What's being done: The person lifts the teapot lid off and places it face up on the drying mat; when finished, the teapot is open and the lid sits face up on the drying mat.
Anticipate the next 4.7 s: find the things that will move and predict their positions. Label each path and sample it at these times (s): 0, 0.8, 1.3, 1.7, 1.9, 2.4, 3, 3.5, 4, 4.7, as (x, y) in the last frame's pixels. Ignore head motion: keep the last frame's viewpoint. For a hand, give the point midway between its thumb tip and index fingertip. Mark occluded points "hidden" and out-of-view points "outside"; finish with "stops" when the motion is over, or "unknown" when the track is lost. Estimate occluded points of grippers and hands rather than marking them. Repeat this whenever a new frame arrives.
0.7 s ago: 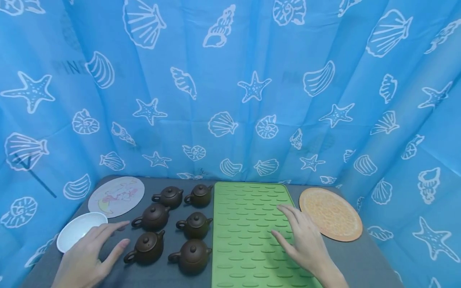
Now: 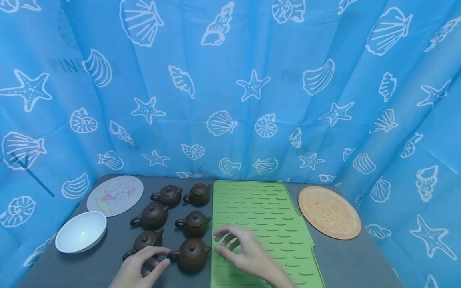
brown clay teapot lid: (192, 249) (192, 248) (196, 240) (216, 228) (219, 231) (224, 246) (225, 253) stops
left hand: (175, 254) (177, 254) (177, 253) (177, 253) (178, 253) (178, 253) (177, 253) (178, 250) (185, 232) (185, 219)
right hand: (218, 242) (194, 249) (202, 237) (221, 221) (223, 228) (226, 245) (228, 254) (225, 254) (224, 231) (200, 216)

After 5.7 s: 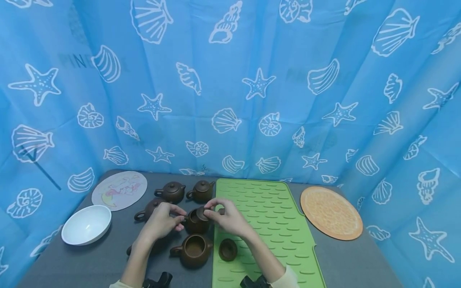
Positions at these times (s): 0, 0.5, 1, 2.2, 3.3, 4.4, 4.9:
brown clay teapot lid: (204, 214) (233, 211) (238, 211) (247, 242) (249, 254) stops
left hand: (189, 216) (189, 216) (185, 213) (185, 217) (183, 215) (192, 194) (193, 193)
right hand: (209, 212) (239, 207) (243, 206) (252, 241) (257, 236) (209, 184) (206, 183)

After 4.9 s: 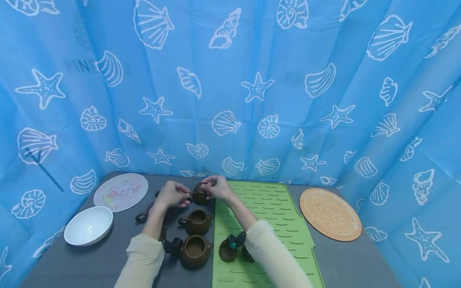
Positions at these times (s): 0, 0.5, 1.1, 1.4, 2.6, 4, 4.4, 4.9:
brown clay teapot lid: (202, 188) (202, 186) (213, 184) (231, 196) (271, 246) (273, 253) stops
left hand: (194, 194) (194, 194) (195, 195) (194, 195) (194, 195) (169, 189) (164, 188) (160, 192)
right hand: (206, 185) (205, 184) (218, 183) (236, 195) (273, 243) (274, 241) (259, 224) (228, 204)

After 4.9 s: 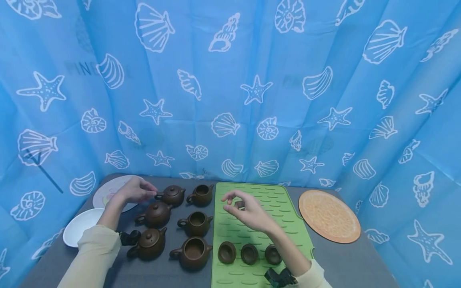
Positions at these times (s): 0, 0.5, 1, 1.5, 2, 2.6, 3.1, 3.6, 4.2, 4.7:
brown clay teapot lid: (172, 190) (172, 190) (172, 190) (170, 190) (184, 187) (224, 203) (226, 218) (226, 227) stops
left hand: (159, 193) (160, 194) (160, 194) (160, 194) (160, 194) (159, 194) (159, 194) (158, 194) (153, 193) (148, 200)
right hand: (227, 205) (193, 188) (176, 186) (173, 188) (187, 186) (225, 199) (228, 221) (229, 228) (229, 227) (232, 215)

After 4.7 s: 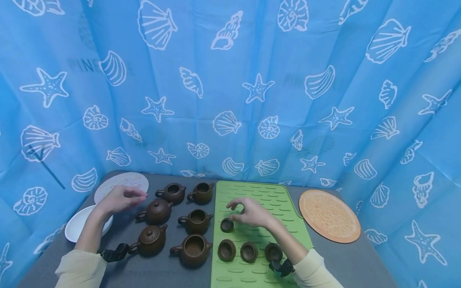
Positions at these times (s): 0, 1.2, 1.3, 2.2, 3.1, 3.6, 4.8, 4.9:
brown clay teapot lid: (157, 206) (157, 206) (156, 207) (179, 205) (241, 209) (246, 223) stops
left hand: (149, 197) (145, 212) (146, 211) (146, 211) (146, 212) (146, 212) (141, 223) (140, 226)
right hand: (232, 213) (162, 202) (160, 204) (184, 202) (243, 209) (252, 221) (240, 216) (234, 217)

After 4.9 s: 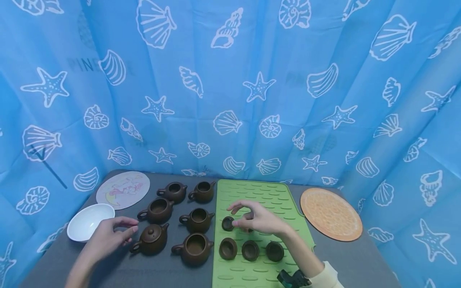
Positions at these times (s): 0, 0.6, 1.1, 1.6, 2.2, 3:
brown clay teapot lid: (151, 234) (151, 234) (150, 234) (150, 234) (203, 230) (262, 214)
left hand: (141, 226) (142, 240) stops
right hand: (234, 217) (175, 228) (153, 232) (157, 233) (208, 226) (264, 215)

